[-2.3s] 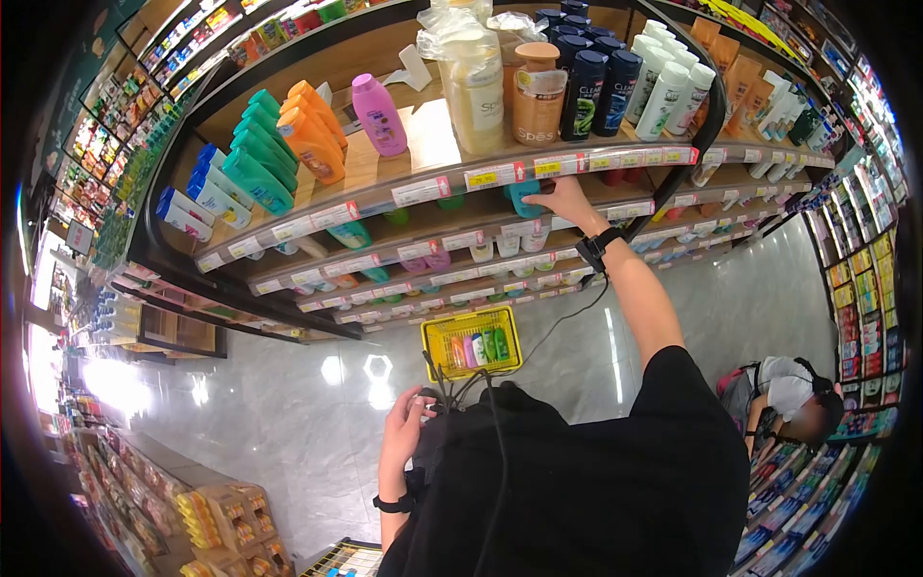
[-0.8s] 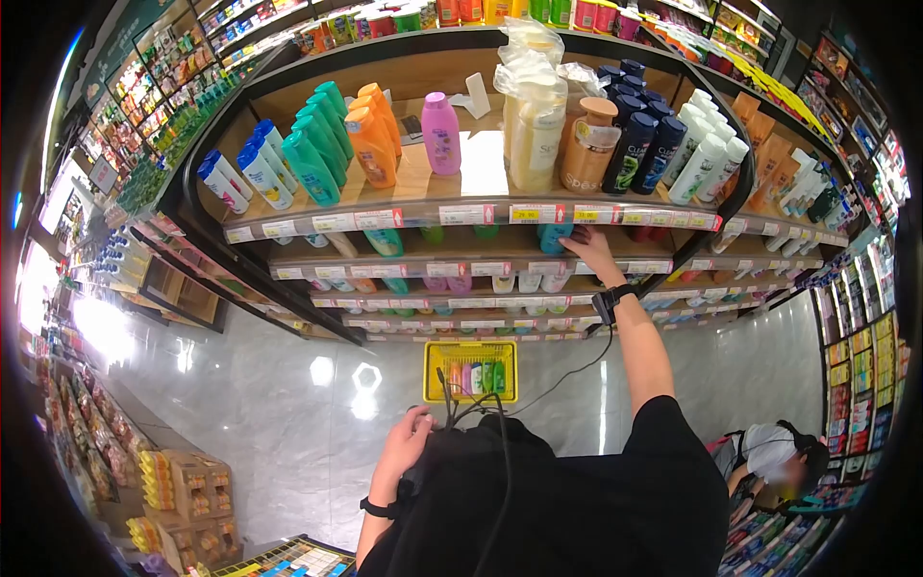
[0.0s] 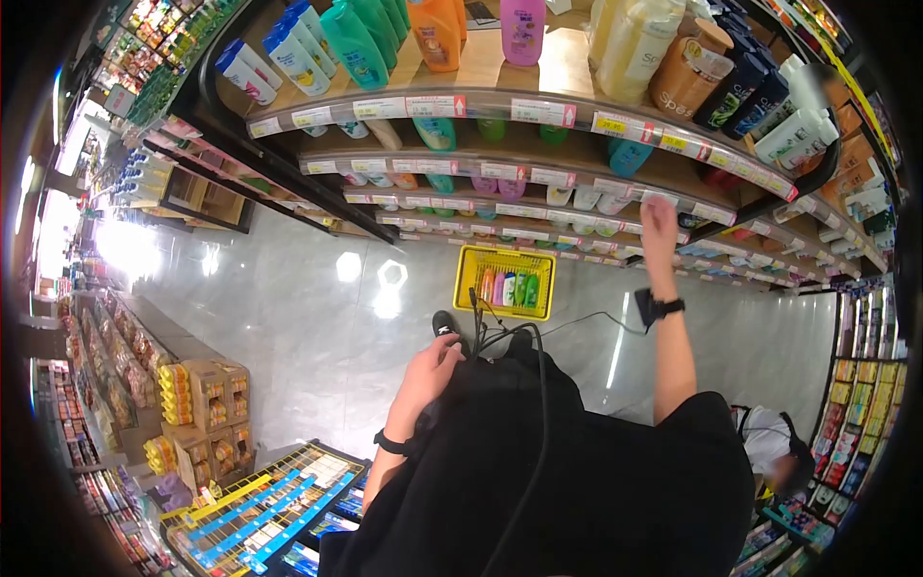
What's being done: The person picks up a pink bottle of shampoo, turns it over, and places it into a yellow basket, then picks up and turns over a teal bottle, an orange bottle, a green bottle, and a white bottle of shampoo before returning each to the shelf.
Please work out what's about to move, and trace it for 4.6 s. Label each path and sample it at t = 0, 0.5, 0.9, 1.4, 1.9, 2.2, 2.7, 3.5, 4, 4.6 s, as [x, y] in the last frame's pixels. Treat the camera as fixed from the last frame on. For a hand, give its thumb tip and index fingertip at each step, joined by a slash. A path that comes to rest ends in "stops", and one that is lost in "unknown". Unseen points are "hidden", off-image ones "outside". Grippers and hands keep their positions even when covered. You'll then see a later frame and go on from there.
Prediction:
bright green shampoo bottle: [532, 290] [532, 290] [532, 290] [532, 290] [532, 292] [534, 311] [554, 352] [507, 415] [556, 423] [617, 348]
left hand: [457, 348]/[455, 337] [455, 304]/[462, 307] [474, 305]/[471, 308] [525, 285]/[531, 276] [531, 300]/[525, 295] [529, 318]/[513, 313] [538, 359]/[524, 341] [425, 388]/[448, 368] [502, 416]/[527, 378] [583, 344]/[608, 347]
right hand: [639, 210]/[646, 201] [511, 378]/[512, 387] [463, 399]/[496, 409] [511, 417]/[538, 418] [522, 412]/[545, 414] [515, 411]/[541, 414] [521, 384]/[551, 372] [560, 413]/[478, 394] [598, 414]/[520, 395] [618, 381]/[621, 336]

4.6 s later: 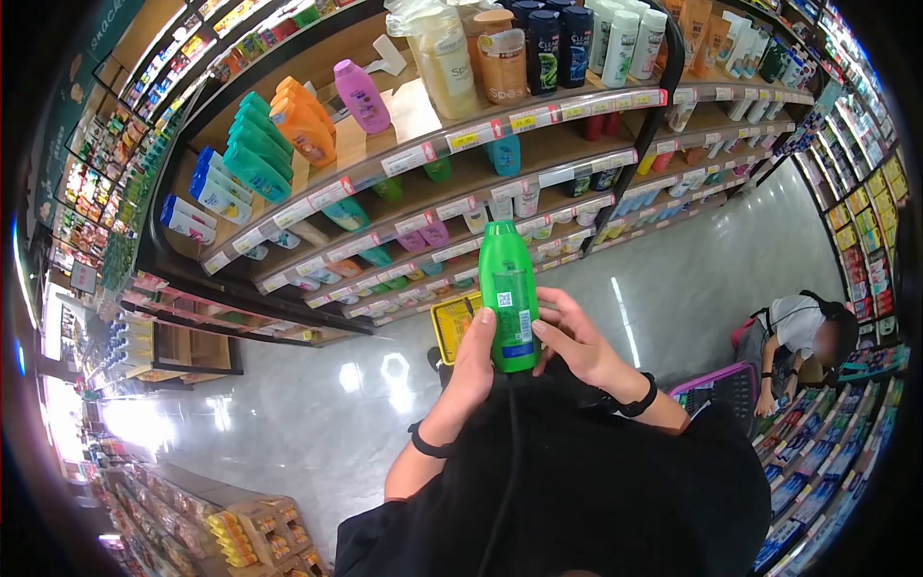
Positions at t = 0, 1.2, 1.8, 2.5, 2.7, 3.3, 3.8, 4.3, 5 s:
bright green shampoo bottle: [508, 296] [496, 287] [488, 285] [491, 283] [489, 285] [482, 303] [439, 304] [461, 213] [439, 175]
left hand: [484, 308]/[519, 305] [477, 295]/[525, 299] [470, 298]/[510, 296] [472, 295]/[515, 294] [473, 299]/[512, 293] [472, 346]/[463, 293] [419, 276]/[472, 266] [426, 324]/[429, 316] [410, 348]/[417, 342]
right hand: [535, 325]/[525, 290] [528, 313]/[519, 284] [520, 309]/[511, 283] [523, 305]/[513, 278] [522, 309]/[512, 281] [520, 344]/[509, 303] [472, 342]/[463, 302] [458, 231]/[466, 214] [435, 184]/[443, 165]

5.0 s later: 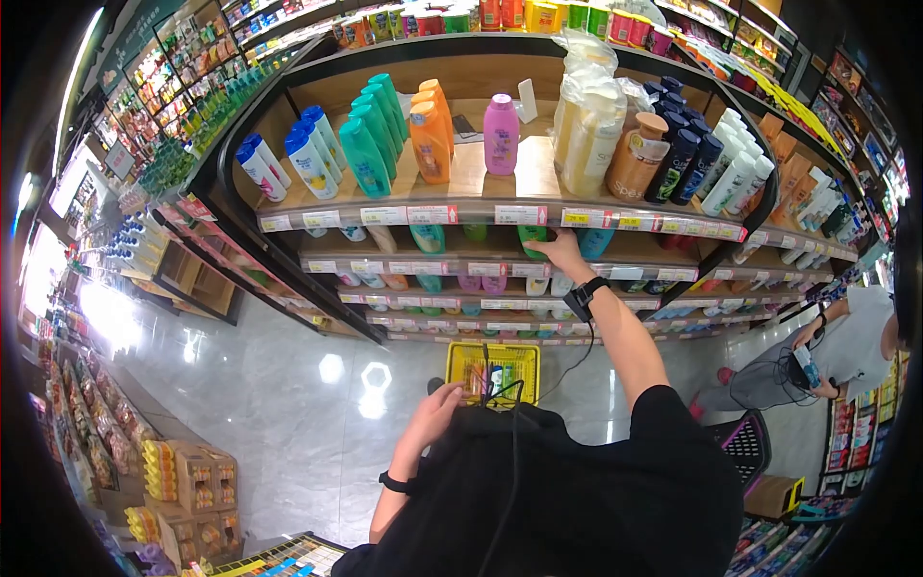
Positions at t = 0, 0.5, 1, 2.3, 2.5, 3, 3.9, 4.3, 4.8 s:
lime green shampoo bottle: hidden hidden hidden [516, 379] [516, 379] [517, 380] [499, 379] [483, 386] [430, 390]
left hand: [458, 391]/[462, 385] [454, 393]/[459, 387] [459, 393]/[464, 388] [441, 379]/[439, 376] [453, 381]/[450, 378] [509, 379]/[515, 379] [488, 383]/[498, 383] [470, 390]/[478, 384] [423, 401]/[430, 389]
right hand: [528, 244]/[539, 227] [527, 245]/[539, 228] [530, 250]/[541, 229] [427, 433]/[452, 448] [432, 436]/[460, 446] [473, 452]/[497, 457] [469, 446]/[494, 452] [464, 452]/[491, 454] [480, 434]/[483, 438]

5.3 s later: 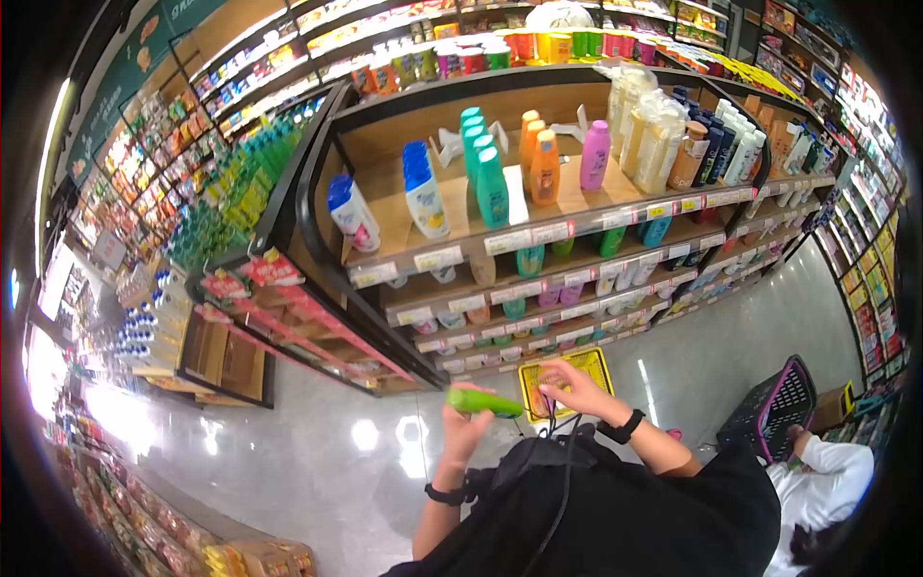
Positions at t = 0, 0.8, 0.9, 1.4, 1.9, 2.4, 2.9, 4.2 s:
lime green shampoo bottle: [485, 402] [498, 412] [508, 407] [615, 338] [642, 316] [611, 344] [564, 358] [575, 258]
left hand: [490, 410]/[480, 390] [463, 373]/[506, 360] [474, 367]/[518, 356] [615, 312]/[605, 304] [624, 295]/[620, 287] [602, 322]/[595, 309] [548, 339]/[546, 324] [464, 422]/[472, 412]
right hand: [547, 389]/[544, 372] [511, 468]/[519, 441] [522, 464]/[530, 434] [622, 377]/[613, 378] [658, 296]/[632, 335] [632, 323]/[596, 364] [586, 339]/[549, 379] [570, 265]/[573, 254]

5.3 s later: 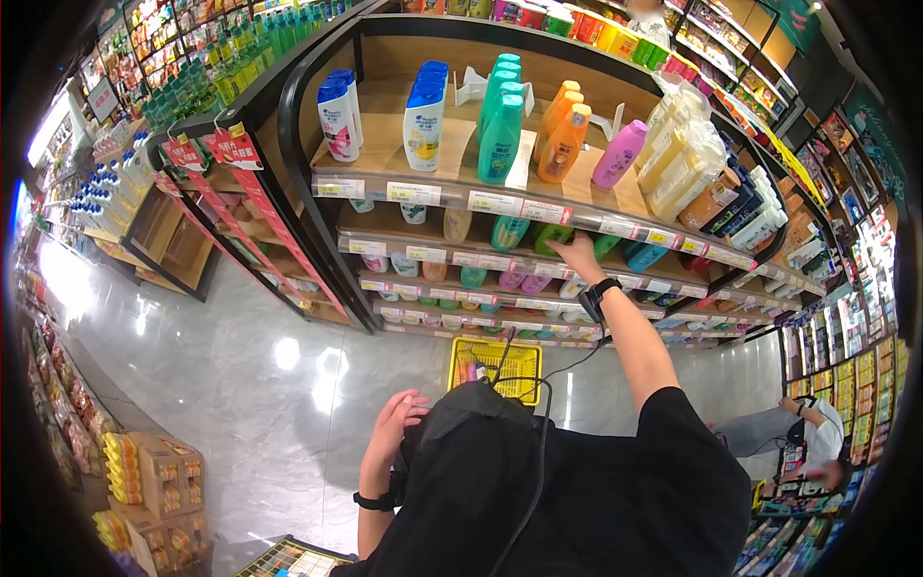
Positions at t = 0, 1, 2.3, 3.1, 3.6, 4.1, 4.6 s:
left hand: [407, 398]/[418, 391] [393, 402]/[404, 396] [405, 409]/[405, 403] [404, 447]/[404, 448] unknown
right hand: [547, 242]/[563, 228] [542, 223]/[572, 231] [549, 331]/[557, 322] [532, 421]/[543, 416] unknown

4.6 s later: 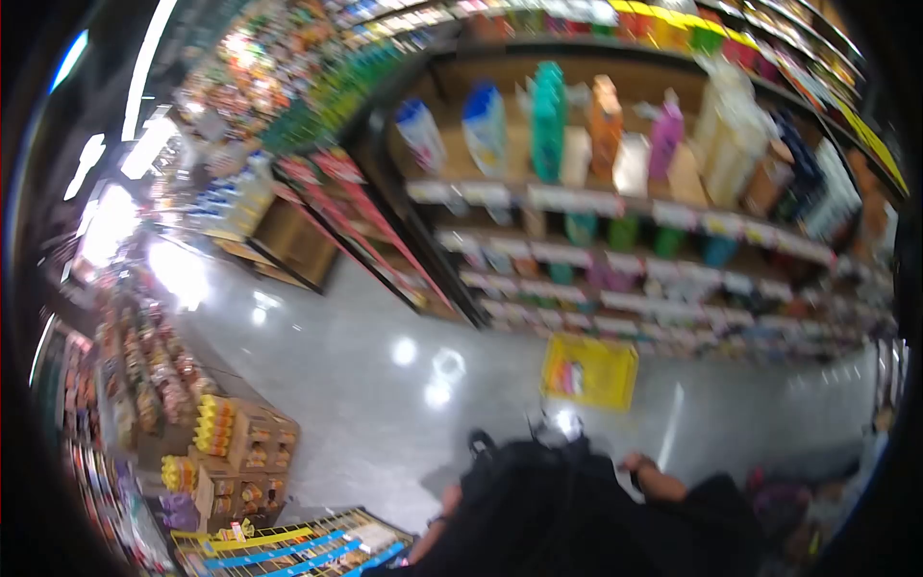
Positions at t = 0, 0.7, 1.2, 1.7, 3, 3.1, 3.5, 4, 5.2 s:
white shampoo bottle with blue cap: [575, 378] [575, 378] [575, 378] [578, 381] [504, 359] [464, 358] [348, 406] [355, 414] [437, 358]
left hand: [465, 486]/[464, 489] [439, 431]/[439, 431] [545, 380]/[544, 381] [580, 385]/[586, 385] [519, 363]/[517, 347] [472, 362]/[467, 347] [315, 414]/[313, 400] [274, 464]/[286, 431] [390, 418]/[455, 404]
right hand: [617, 469]/[623, 462] [553, 498]/[552, 501] [527, 466]/[542, 473] [513, 457]/[529, 470] [543, 421]/[547, 418] [521, 425]/[526, 419] [455, 411]/[459, 404] [335, 394]/[339, 387] [430, 374]/[399, 343]

